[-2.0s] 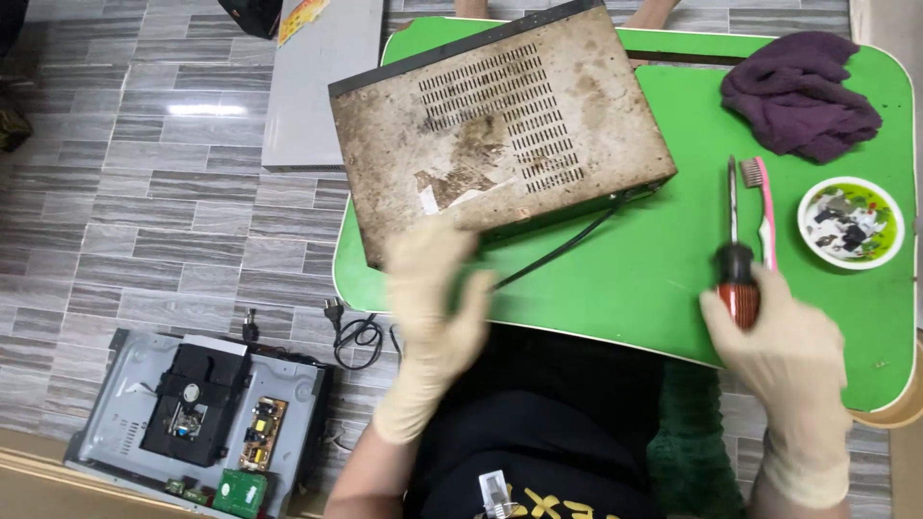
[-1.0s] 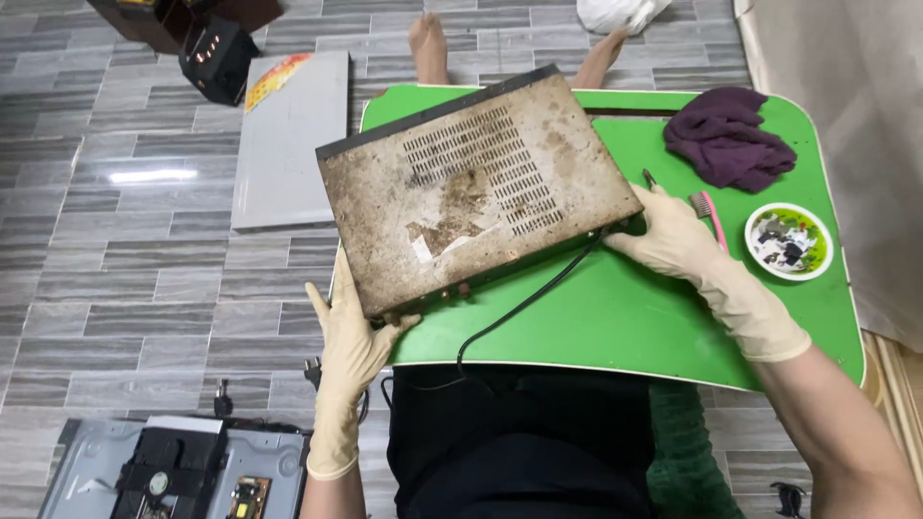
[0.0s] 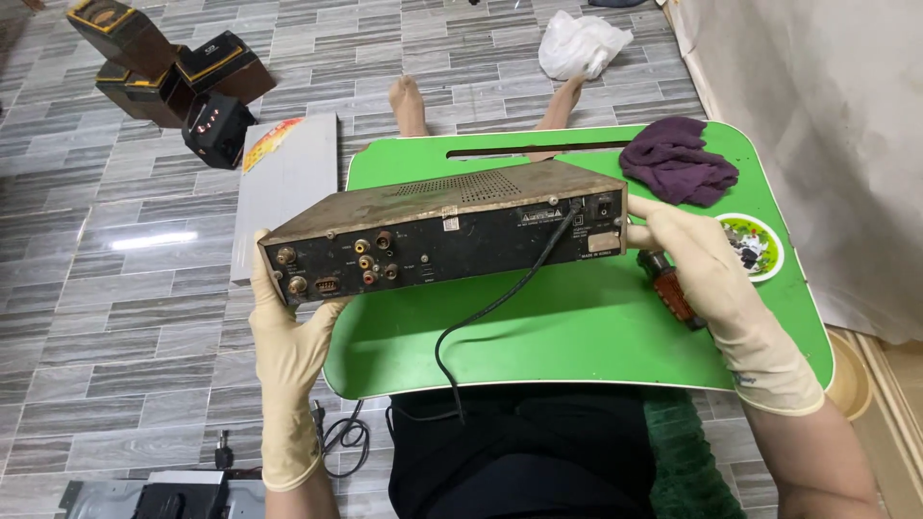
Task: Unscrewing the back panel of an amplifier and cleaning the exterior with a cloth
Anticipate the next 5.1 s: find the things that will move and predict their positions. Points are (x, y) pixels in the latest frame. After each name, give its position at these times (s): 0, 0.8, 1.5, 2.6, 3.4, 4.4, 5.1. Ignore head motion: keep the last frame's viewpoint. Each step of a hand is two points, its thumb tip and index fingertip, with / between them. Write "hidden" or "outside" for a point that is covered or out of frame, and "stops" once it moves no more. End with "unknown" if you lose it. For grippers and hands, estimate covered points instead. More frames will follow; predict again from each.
dirty metal amplifier with power cord: (447, 228) (453, 227) (456, 231) (488, 236) (482, 262) (477, 259) (479, 247)
left hand: (355, 294)/(261, 229) (355, 288)/(261, 230) (354, 294)/(247, 228) (432, 342)/(327, 307) (432, 374)/(391, 367) (449, 412)/(409, 349) (550, 373)/(567, 364)
right hand: (658, 217)/(616, 195) (662, 219)/(613, 204) (651, 225)/(610, 201) (647, 153)/(614, 135) (768, 256)/(762, 248) (736, 233)/(742, 228) (655, 328)/(664, 335)

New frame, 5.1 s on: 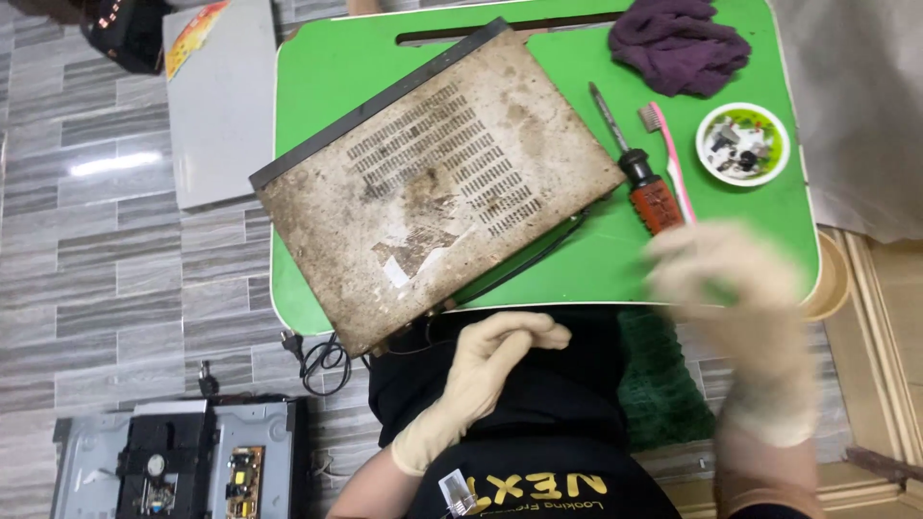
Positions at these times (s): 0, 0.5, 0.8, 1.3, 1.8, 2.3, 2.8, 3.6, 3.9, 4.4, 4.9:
orange and black screwdriver: (636, 167) (636, 167) (636, 167) (636, 167) (635, 177) (659, 326) (629, 362) (629, 360) (630, 361) (620, 377) (596, 371)
small metal screw: hidden (567, 348) (562, 363) (542, 340) (524, 318) (504, 305) (502, 305) (504, 307) (502, 307) (507, 315) (498, 298)
left hand: (527, 338)/(547, 325) (558, 350)/(566, 343) (554, 366)/(563, 359) (542, 348)/(548, 341) (512, 321)/(521, 313) (493, 309)/(500, 300) (489, 306)/(498, 298) (493, 309)/(500, 302) (492, 310)/(501, 301) (494, 319)/(505, 312) (475, 315)/(495, 288)
right hand: (647, 285)/(658, 295) (557, 355)/(564, 333) (567, 376)/(568, 329) (602, 316)/(619, 269) (625, 220)/(667, 182) (697, 382)/(699, 318) (668, 414)/(668, 355) (667, 413)/(667, 353) (668, 416)/(664, 355) (641, 428)/(638, 369) (613, 410)/(605, 371)

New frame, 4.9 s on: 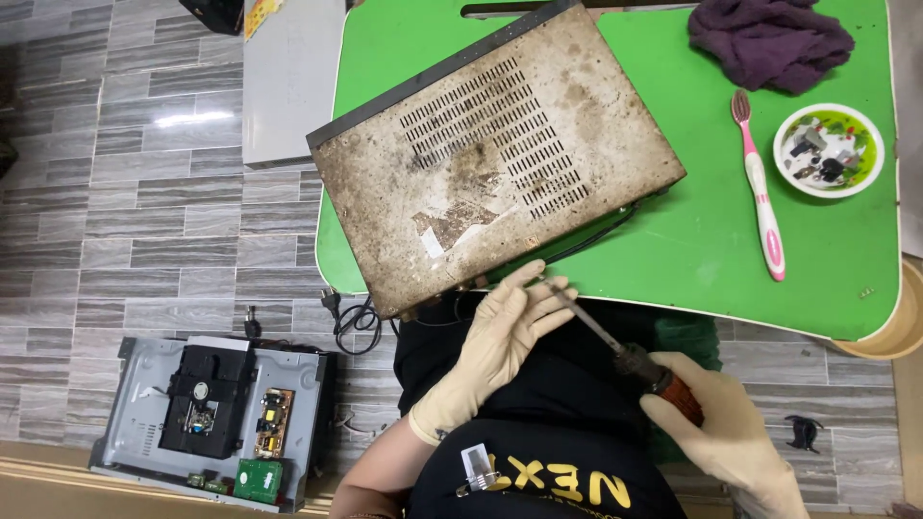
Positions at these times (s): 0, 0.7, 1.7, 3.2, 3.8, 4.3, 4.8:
dirty metal amplifier with power cord: (496, 159) (506, 157) (519, 172) (491, 183) (491, 181) (491, 181) (451, 172)
orange and black screwdriver: (636, 363) (635, 346) (701, 348) (666, 327) (657, 337) (653, 309) (490, 227)
small metal screw: (541, 277) (555, 250) (556, 249) (511, 233) (507, 237) (485, 240) (366, 285)
left hand: (518, 290)/(541, 265) (404, 268)/(400, 258) (434, 293)/(359, 249) (415, 327)/(369, 243) (412, 320)/(374, 244) (431, 295)/(358, 240) (418, 274)/(314, 212)
right hand: (651, 404)/(646, 365) (642, 396)/(634, 362) (722, 408)/(744, 346) (712, 387)/(729, 318) (708, 404)/(733, 345) (709, 405)/(761, 331) (694, 295)/(540, 231)

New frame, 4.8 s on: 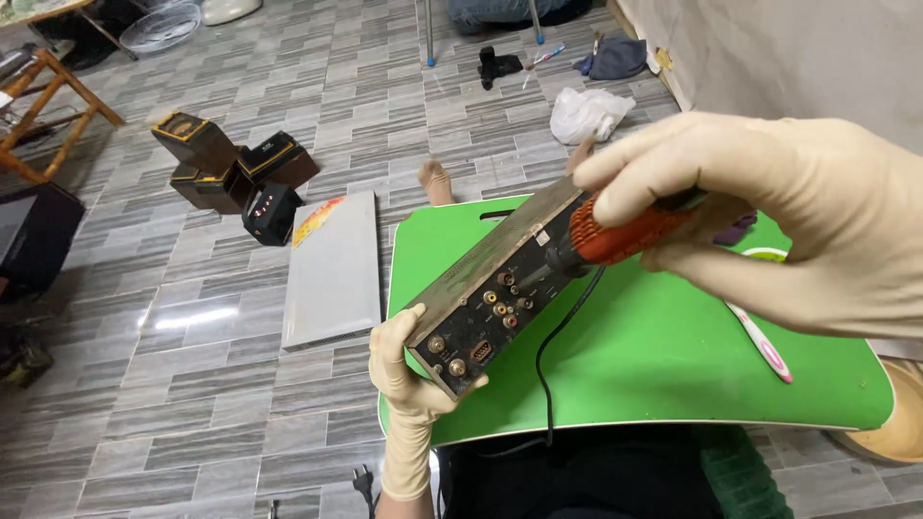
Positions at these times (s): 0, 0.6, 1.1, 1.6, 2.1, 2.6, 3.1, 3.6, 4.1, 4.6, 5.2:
dirty metal amplifier with power cord: (512, 281) (512, 271) (505, 262) (508, 258) (506, 260) (503, 261) stops
orange and black screwdriver: (580, 252) (553, 219) (533, 208) (537, 211) (545, 205) (544, 213) (559, 242) (566, 249) (563, 267) (566, 223) (575, 249)
small metal screw: (515, 290) (509, 278) (511, 271) (514, 272) (505, 273) (503, 275) (509, 282) (509, 282) (507, 283) (505, 279) (516, 281)
left hand: (488, 366)/(415, 314) (478, 353)/(401, 303) (473, 350)/(396, 299) (474, 350)/(399, 301) (477, 350)/(400, 303) (477, 350)/(399, 303) (481, 354)/(407, 307) (480, 355)/(406, 309) (477, 355)/(402, 307) (484, 357)/(408, 310) (484, 359)/(409, 310)
right hand: (692, 270)/(617, 223) (613, 205)/(603, 134) (561, 182)/(533, 131) (566, 201)/(539, 136) (593, 184)/(562, 117) (583, 202)/(583, 113) (598, 263)/(590, 178) (649, 268)/(597, 192) (643, 314)/(560, 220) (591, 237)/(606, 152) (627, 269)/(605, 202)

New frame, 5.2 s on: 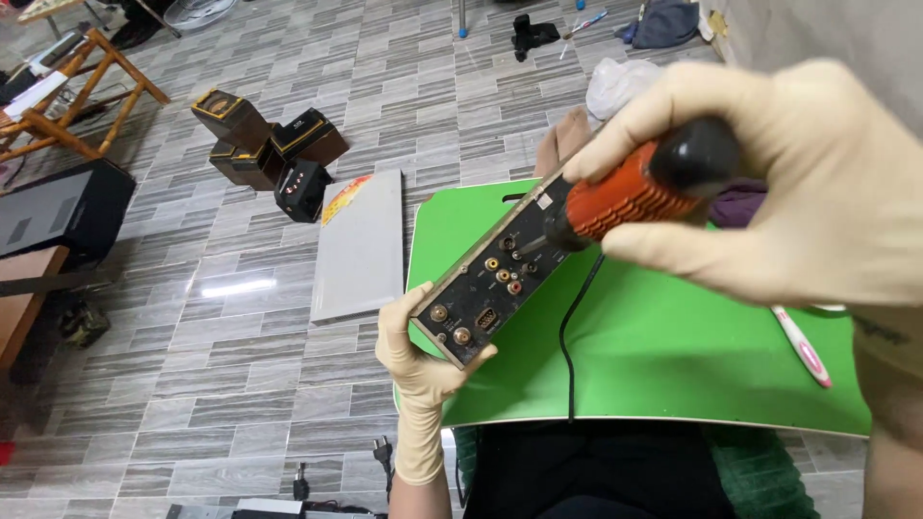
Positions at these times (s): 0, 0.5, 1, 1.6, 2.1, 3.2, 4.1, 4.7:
dirty metal amplifier with power cord: (519, 248) (510, 244) (511, 241) (514, 248) (515, 251) (548, 262) (542, 268) (545, 281)
orange and black screwdriver: (578, 222) (565, 200) (581, 199) (566, 216) (582, 226) (731, 314) (662, 255) (713, 284)
small metal screw: (516, 255) (512, 252) (509, 253) (520, 260) (522, 262) (527, 284) (536, 300) (545, 317)
left hand: (497, 340)/(421, 289) (488, 336)/(413, 288) (487, 339)/(411, 292) (492, 345)/(417, 296) (492, 346)/(417, 299) (507, 370)/(434, 315) (512, 379)/(443, 332) (511, 390)/(445, 344)
right hand: (635, 244)/(609, 171) (592, 212)/(589, 132) (621, 210)/(639, 119) (642, 224)/(583, 194) (636, 226)/(597, 192) (742, 361)/(764, 326) (621, 295)/(677, 213) (705, 309)/(719, 265)

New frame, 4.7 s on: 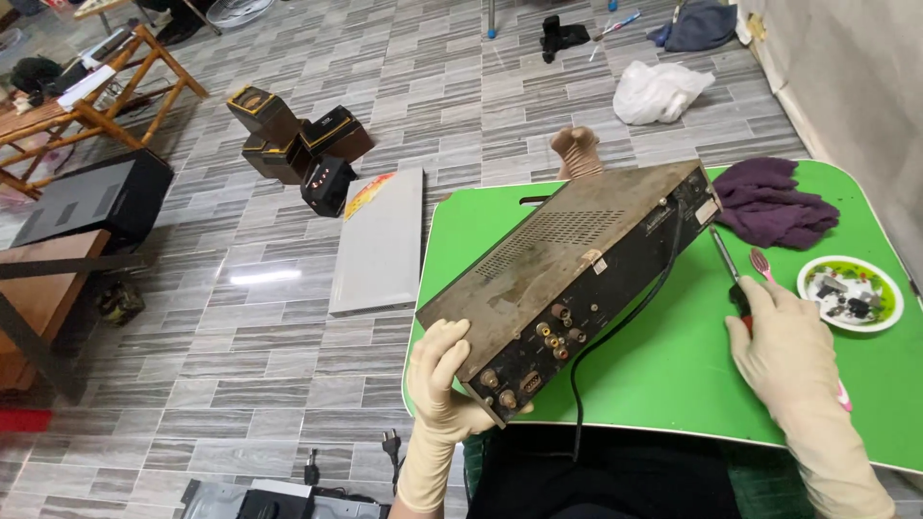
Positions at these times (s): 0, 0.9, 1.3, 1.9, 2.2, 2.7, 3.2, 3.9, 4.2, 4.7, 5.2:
dirty metal amplifier with power cord: (570, 285) (564, 287) (564, 288) (567, 282) (566, 280) (560, 278) (571, 294) (548, 279) (550, 271) (557, 262) (586, 266)
orange and black screwdriver: (741, 296) (750, 294) (750, 294) (751, 290) (752, 289) (753, 286) (748, 294) (699, 223) (706, 232) (717, 404) (735, 409)
small metal screw: (568, 321) (563, 320) (560, 322) (550, 314) (551, 314) (549, 308) (561, 333) hidden hidden hidden hidden
left hand: (530, 393)/(467, 344) (528, 396)/(462, 341) (525, 398)/(458, 342) (519, 391)/(451, 335) (519, 391)/(452, 335) (515, 382)/(452, 333) (513, 388)/(468, 348) (501, 380)/(473, 350) (494, 382)/(477, 352) (497, 363)/(479, 331) (565, 389)/(547, 347)
right hand: (731, 321)/(749, 276) (650, 290)/(657, 234) (702, 271)/(743, 212) (697, 259)/(696, 187) (684, 251)/(690, 187) (770, 333)/(795, 300) (750, 338)/(768, 320) (722, 247)/(692, 245) (718, 260)/(700, 260) (728, 460)/(726, 394) (764, 459)/(771, 408)

